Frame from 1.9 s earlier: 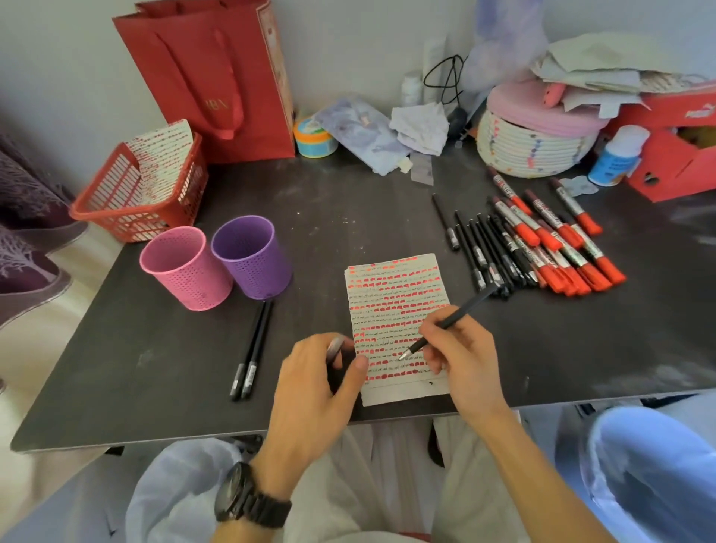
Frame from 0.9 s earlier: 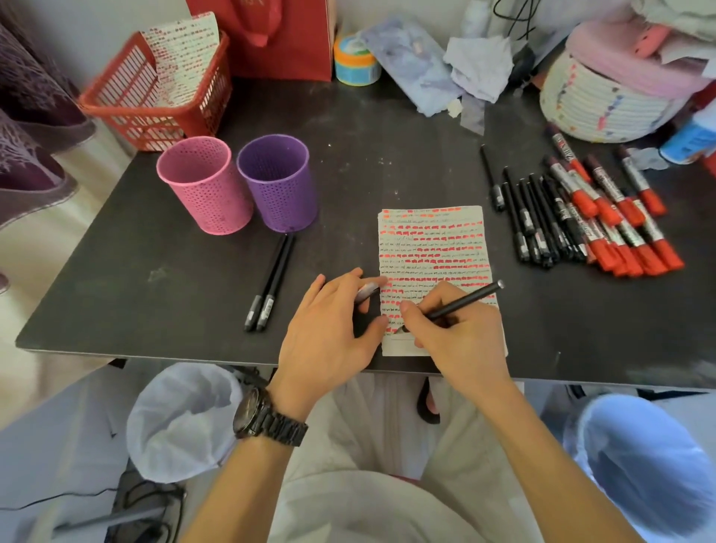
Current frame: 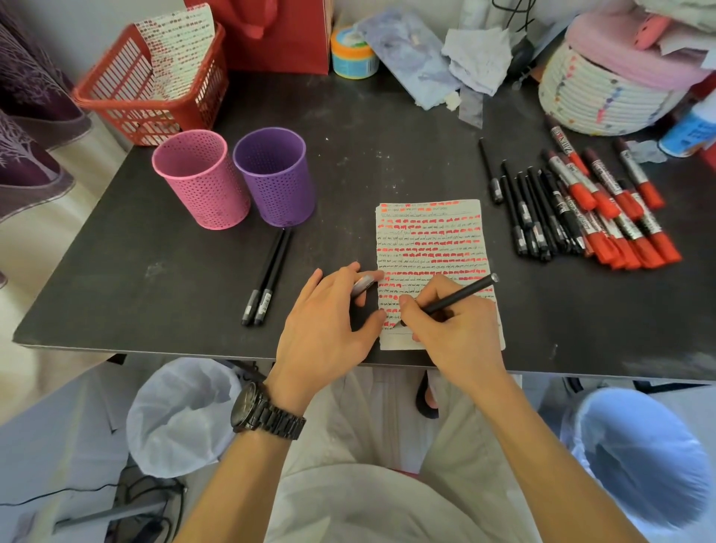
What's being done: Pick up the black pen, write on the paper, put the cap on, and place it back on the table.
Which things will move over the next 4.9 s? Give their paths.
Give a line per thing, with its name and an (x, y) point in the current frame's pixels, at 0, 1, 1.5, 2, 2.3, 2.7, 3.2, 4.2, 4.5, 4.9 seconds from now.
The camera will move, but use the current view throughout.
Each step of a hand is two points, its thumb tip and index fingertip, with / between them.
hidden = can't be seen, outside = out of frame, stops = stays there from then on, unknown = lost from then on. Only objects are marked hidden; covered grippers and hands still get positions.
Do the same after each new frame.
black pen: (447, 300) (463, 281) (468, 281) (439, 287) (431, 280) (222, 233) (242, 271) (262, 280) stops
left hand: (380, 309)/(377, 268) (373, 293)/(378, 282) (375, 294)/(380, 275) (379, 300)/(383, 286) (379, 299)/(383, 286) (208, 294)/(218, 277) (224, 296)/(221, 277) (376, 259)/(388, 230) (385, 260)/(394, 230) (384, 255)/(390, 228)
right hand: (403, 297)/(418, 313) (450, 267)/(446, 276) (453, 267)/(449, 278) (408, 285)/(405, 289) (392, 298)/(395, 294) (385, 315)/(386, 296) (387, 313)/(386, 297) (380, 314)/(381, 297) (385, 311)/(379, 294) (478, 183)/(480, 182)

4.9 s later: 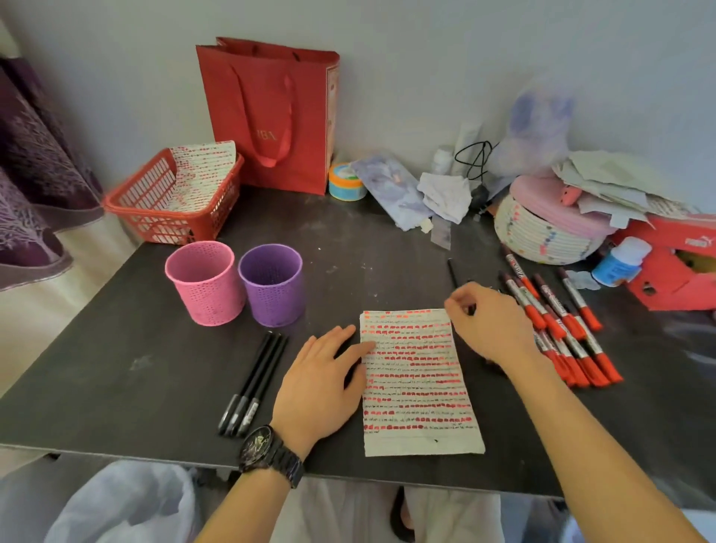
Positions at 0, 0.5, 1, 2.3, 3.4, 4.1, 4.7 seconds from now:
black pen: (454, 278) (450, 277) (479, 358) (466, 394) (459, 391) (434, 399) (430, 406)
left hand: (364, 362)/(371, 335) (369, 362)/(373, 333) (370, 362)/(372, 334) (445, 404)/(419, 433) (387, 416)/(363, 405) (383, 444)/(366, 391) (383, 442)/(366, 390)
right hand: (447, 300)/(449, 298) (458, 285)/(471, 288) (460, 363)/(452, 372) (444, 382)/(433, 400) (473, 374)/(451, 384) (395, 385)/(403, 404) (395, 394)/(403, 413)

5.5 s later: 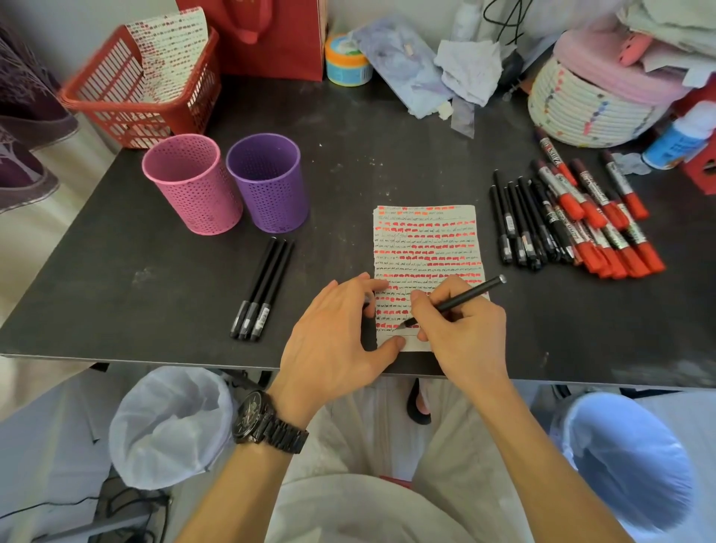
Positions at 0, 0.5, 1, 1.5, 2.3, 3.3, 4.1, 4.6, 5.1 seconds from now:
black pen: (452, 302) (480, 290) (456, 281) (453, 296) (424, 299) (211, 268) (210, 284) stops
left hand: (403, 340)/(377, 307) (368, 295)/(359, 302) (380, 294)/(380, 281) (376, 297)/(380, 284) (384, 309)/(386, 279) (193, 292)/(199, 289) (365, 292)/(371, 256) (382, 286)/(385, 251) (381, 284)/(385, 246)
right hand: (417, 293)/(425, 311) (446, 264)/(449, 287) (452, 273)/(454, 277) (454, 282)/(453, 288) (414, 291)/(418, 295) (394, 313)/(397, 295) (392, 307)/(391, 279) (402, 295)/(398, 271) (499, 231)/(521, 233)

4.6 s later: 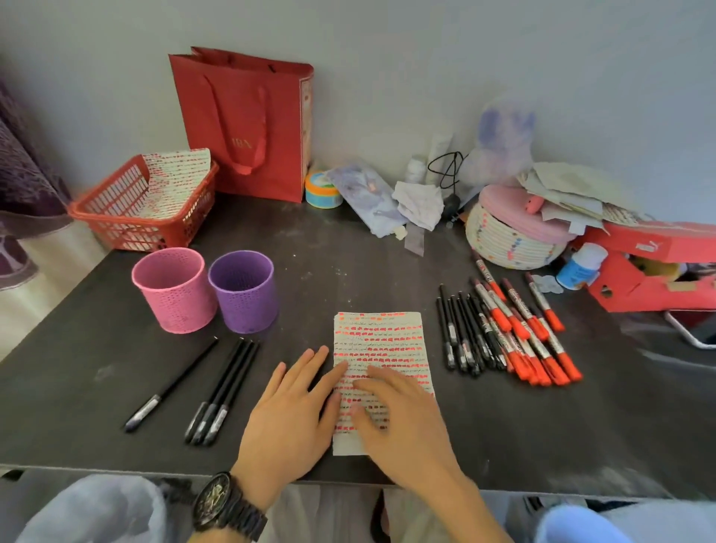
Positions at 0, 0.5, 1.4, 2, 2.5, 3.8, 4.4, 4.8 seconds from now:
black pen: (445, 333) (445, 333) (428, 342) (422, 392) (418, 403) (419, 400) (410, 402) (411, 403)
left hand: (338, 389)/(343, 355) (337, 387)/(343, 350) (339, 387)/(344, 350) (360, 407)/(360, 374) (385, 414)/(386, 399) (361, 444)/(347, 399) (362, 445)/(342, 406) (361, 443)/(337, 412)
right hand: (355, 399)/(354, 374) (443, 339)/(462, 341) (440, 353)/(431, 353) (406, 404)/(409, 383) (408, 394)/(394, 393) (377, 375)/(384, 405) (374, 387)/(380, 416) (374, 390)/(380, 419)

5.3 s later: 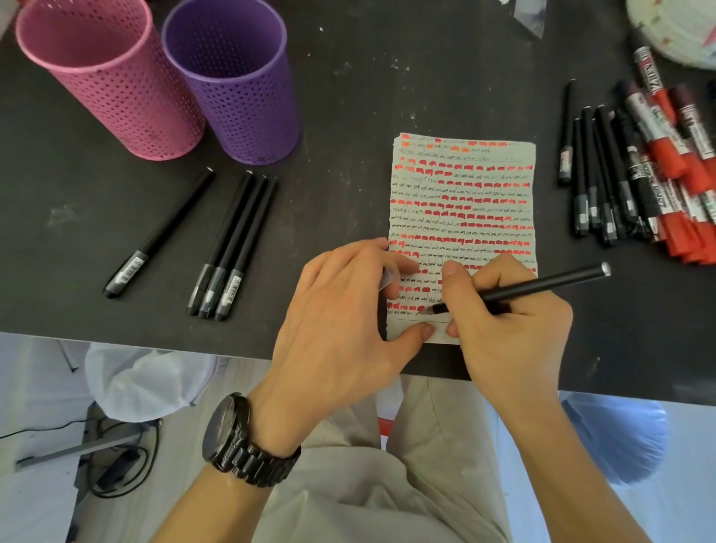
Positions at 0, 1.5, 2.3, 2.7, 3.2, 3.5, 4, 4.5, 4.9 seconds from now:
black pen: (159, 232) (159, 232) (159, 232) (159, 232) (159, 232) (159, 232) (192, 226) (214, 231) (219, 239)
black pen: (517, 290) (536, 274) (502, 272) (482, 276) (307, 228) (66, 225) (178, 228) (200, 225) (207, 231)
left hand: (430, 332)/(400, 286) (401, 270)/(407, 253) (414, 283)/(419, 258) (418, 292)/(427, 265) (234, 286)/(234, 256) (38, 267)/(33, 246) (137, 263)/(156, 255) (209, 243)/(207, 209) (201, 257)/(215, 231)
right hand: (456, 265)/(462, 303) (542, 247)/(522, 263) (512, 248)/(483, 269) (470, 263)/(452, 266) (455, 299)/(442, 304) (454, 297)/(443, 302) (461, 290)/(443, 299) (461, 288)/(441, 297) (456, 291)/(438, 297)

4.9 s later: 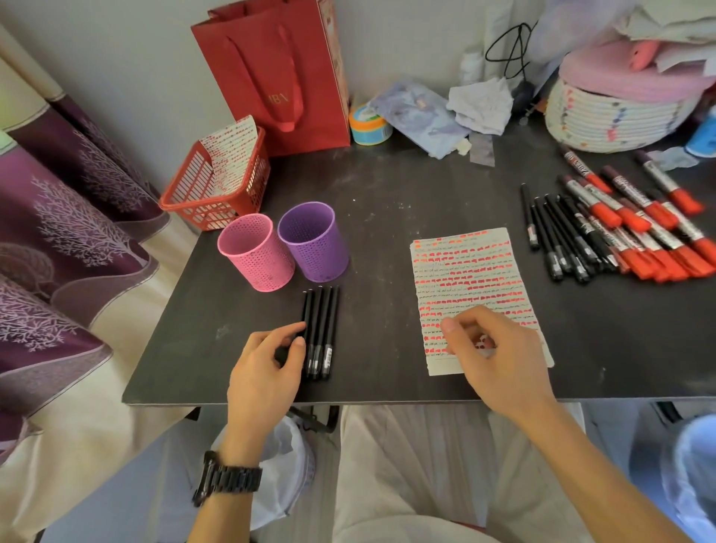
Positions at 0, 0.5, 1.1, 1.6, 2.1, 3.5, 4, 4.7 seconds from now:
black pen: (529, 216) (529, 216) (529, 216) (529, 216) (530, 192) (516, 321) (521, 321) (532, 307)
left hand: (299, 338)/(305, 322) (406, 324)/(411, 298) (425, 329)/(427, 308) (413, 330)/(420, 303) (414, 327)/(421, 300) (481, 335)/(461, 352) (486, 340)/(439, 359) (448, 365)/(422, 313)
right hand: (449, 323)/(448, 335) (437, 337)/(430, 328) (443, 362)/(431, 334) (520, 219)/(540, 225) (524, 214)/(521, 234) (496, 319)/(487, 327) (513, 307)/(502, 317) (481, 289)/(482, 307)

